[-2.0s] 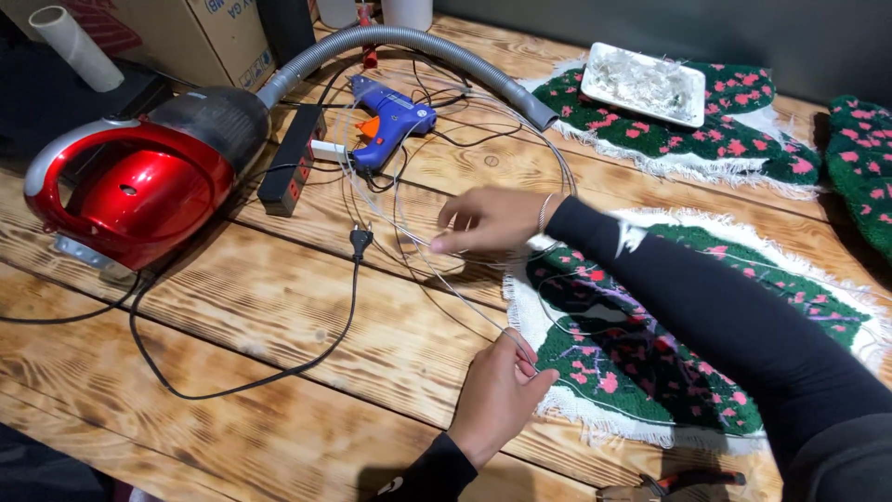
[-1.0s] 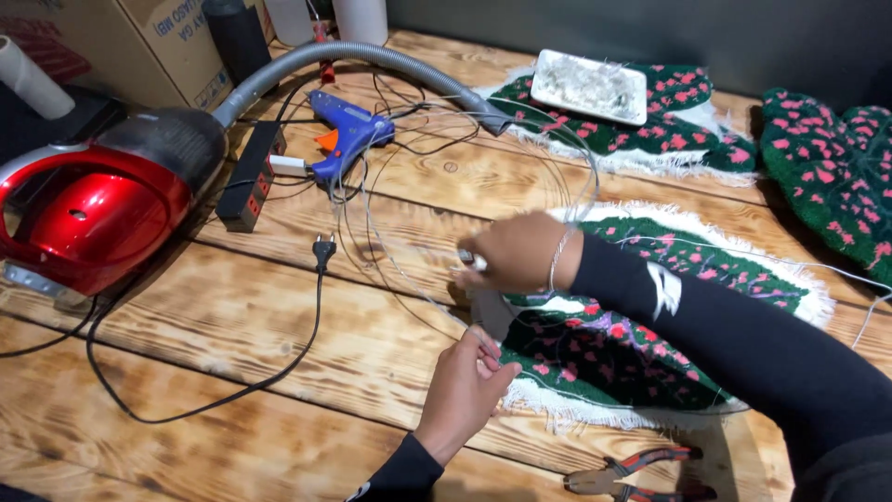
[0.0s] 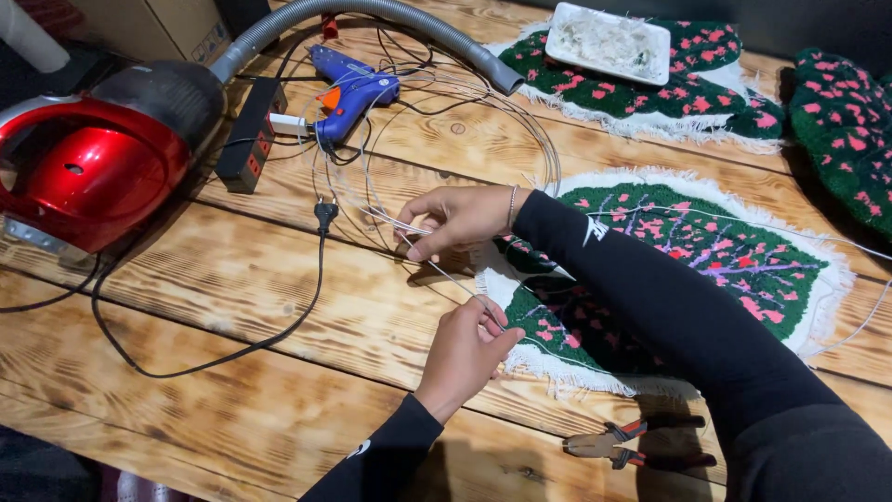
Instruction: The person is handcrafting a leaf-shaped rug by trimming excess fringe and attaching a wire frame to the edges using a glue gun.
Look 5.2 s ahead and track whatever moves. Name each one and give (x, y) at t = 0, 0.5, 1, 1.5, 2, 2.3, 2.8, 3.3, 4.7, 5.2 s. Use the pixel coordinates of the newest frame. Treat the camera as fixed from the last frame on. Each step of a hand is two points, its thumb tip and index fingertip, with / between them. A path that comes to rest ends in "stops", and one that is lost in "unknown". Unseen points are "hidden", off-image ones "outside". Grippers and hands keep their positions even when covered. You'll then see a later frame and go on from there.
coil of thin silver wire: (446, 188) (465, 173) (498, 168) (492, 175) (497, 120) (531, 107) (511, 157) (514, 166) (610, 187) (583, 183)
left hand: (522, 334)/(503, 330) (521, 334)/(500, 329) (520, 333)/(496, 329) (521, 335)/(498, 330) (520, 335)/(496, 331) (519, 336)/(496, 331) (520, 337)/(494, 303) (520, 338)/(493, 297) (524, 338)/(500, 316) (525, 337)/(502, 309)
right hand: (411, 259)/(400, 248) (439, 232)/(432, 215) (461, 220)/(466, 198) (453, 248)/(427, 175) (451, 242)/(453, 164) (463, 238)/(469, 174) (461, 201)/(451, 136) (454, 184)/(446, 184) (519, 177)/(531, 173) (697, 245)/(730, 250)

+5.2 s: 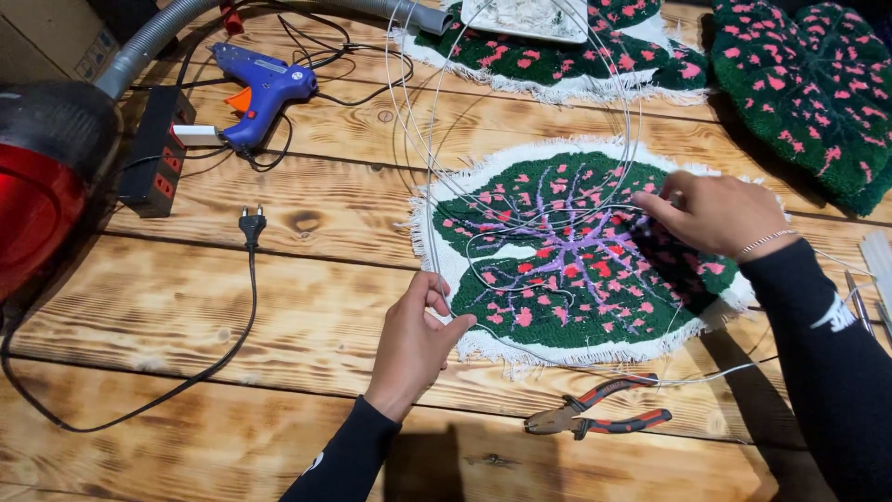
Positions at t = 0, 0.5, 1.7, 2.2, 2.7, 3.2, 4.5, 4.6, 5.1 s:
coil of thin silver wire: (516, 153) (516, 151) (506, 185) (501, 191) (511, 193) (509, 198) (513, 184) stops
left hand: (474, 320)/(448, 295) (477, 325)/(426, 242) (484, 327)/(424, 244) (487, 324)/(425, 245) (477, 322)/(427, 241) (461, 306)/(434, 247) (516, 297)/(472, 220) (478, 274)/(431, 211) (443, 255)/(429, 222)
right hand: (636, 203)/(668, 204) (630, 176)/(641, 187) (617, 358)/(630, 327) (639, 319)/(666, 316) (632, 319)/(638, 250) (630, 321)/(636, 252) (737, 253)/(735, 244) (742, 252)/(738, 242) (644, 285)/(651, 261)

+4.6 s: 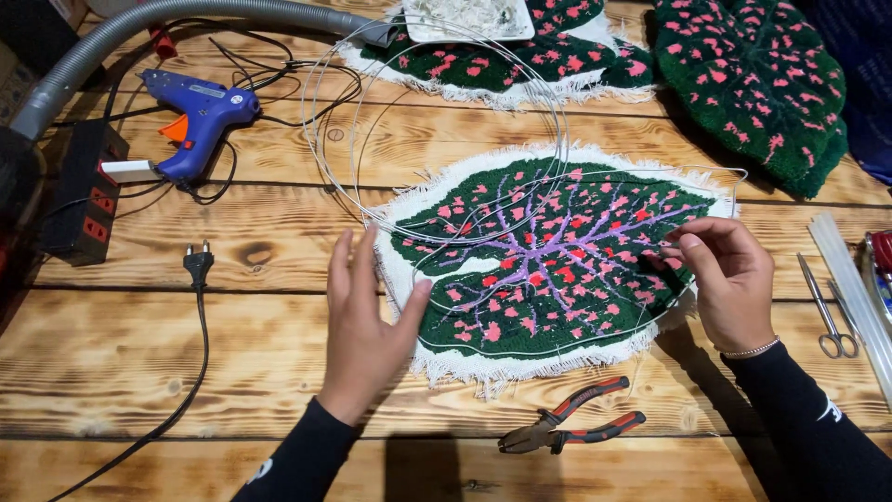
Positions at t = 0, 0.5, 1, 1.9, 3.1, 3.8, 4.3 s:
coil of thin silver wire: (460, 188) (455, 188) (447, 182) (457, 181) (451, 92) (525, 127) (653, 189)
left hand: (428, 286)/(373, 226) (396, 268)/(381, 234) (390, 270)/(386, 243) (389, 265)/(376, 231) (361, 232)/(361, 225) (349, 225)/(335, 176) (307, 259)/(318, 218)
right hand: (690, 237)/(685, 227) (597, 280)/(602, 256) (556, 293)/(534, 224) (585, 303)/(571, 238) (618, 15)/(607, 20) (676, 2)/(656, 12) outside/(850, 10)

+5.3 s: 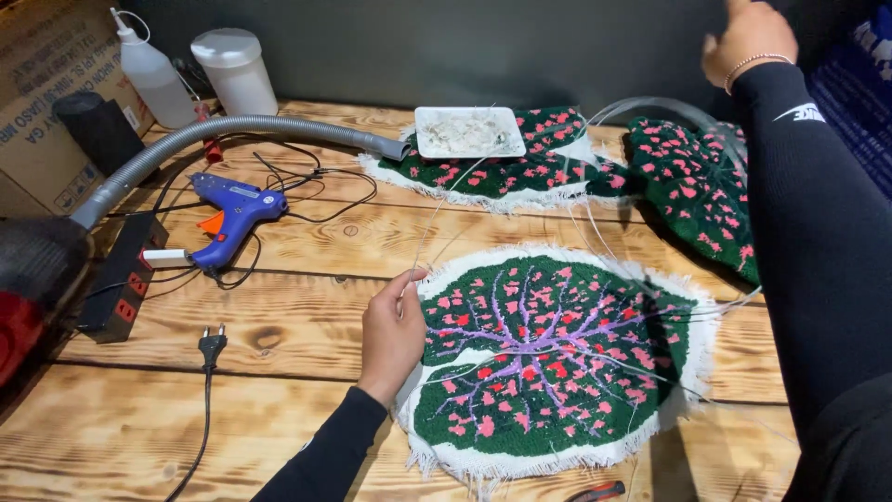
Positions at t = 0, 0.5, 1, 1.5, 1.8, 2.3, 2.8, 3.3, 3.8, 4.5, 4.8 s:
coil of thin silver wire: (627, 244) (615, 270) (612, 280) (615, 261) (605, 260) (603, 260) (598, 261) (602, 262) (594, 267) stops
left hand: (413, 284)/(424, 274) (402, 284)/(417, 281) (417, 280)/(428, 272) (441, 332)/(456, 327) (440, 346)/(456, 363) (421, 339)/(444, 345) (410, 327)/(430, 329) (397, 323)/(413, 351) (401, 332)/(428, 349) (401, 312)/(434, 324) (398, 316)/(436, 324)
right hand: (709, 45)/(727, 15) (667, 340)/(666, 309) (735, 317)/(712, 326) (725, 291)/(704, 308) (696, 279)/(682, 279) (690, 279)/(684, 279) (746, 273)/(705, 284) (759, 294)/(711, 280) (749, 289)/(705, 277) (771, 299)/(714, 280) (768, 305)/(726, 280)

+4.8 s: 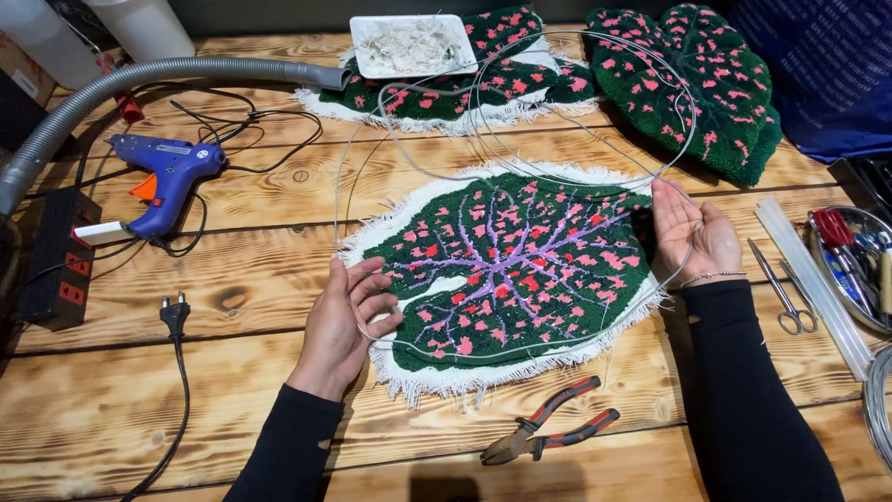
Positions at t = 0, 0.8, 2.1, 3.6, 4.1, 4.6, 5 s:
left hand: (334, 262)/(379, 265) (358, 274)/(376, 274) (371, 266)/(365, 251) (366, 269)/(354, 251) (360, 271)/(345, 255) (364, 268)/(352, 254) (394, 311)/(372, 287)
right hand: (709, 201)/(669, 181) (701, 187)/(649, 186) (647, 208)/(658, 211) (635, 227)/(655, 184) (634, 224)/(653, 189) stops

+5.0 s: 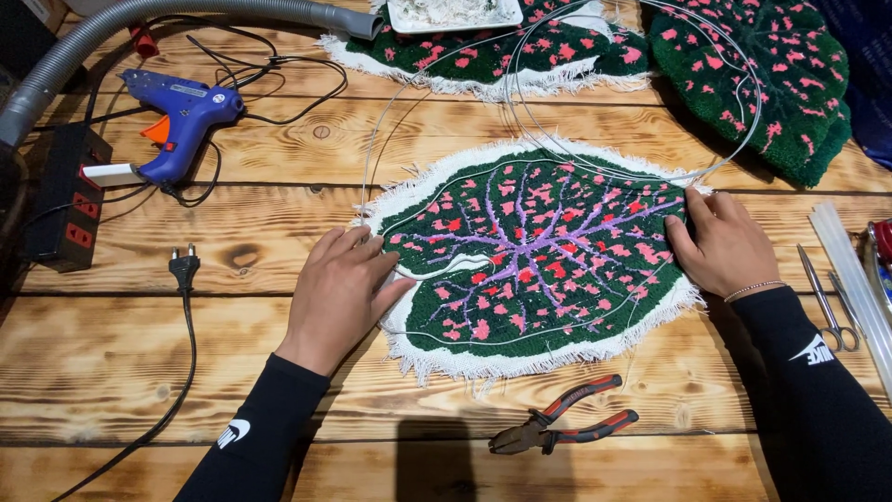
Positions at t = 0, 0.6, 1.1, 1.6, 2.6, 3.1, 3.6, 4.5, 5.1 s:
left hand: (413, 284)/(393, 256) (417, 274)/(391, 266) (414, 272)/(392, 231) (419, 274)/(386, 228) (464, 252)/(397, 228) (475, 255)/(402, 226) (473, 255)/(407, 234) stops
right hand: (672, 219)/(691, 189) (673, 220)/(692, 188) (672, 220)/(692, 188) (673, 222)/(694, 188) (674, 221)/(694, 189) (680, 217)/(700, 187) (684, 239)/(713, 182) (682, 250)/(718, 181) (688, 251)/(707, 190)

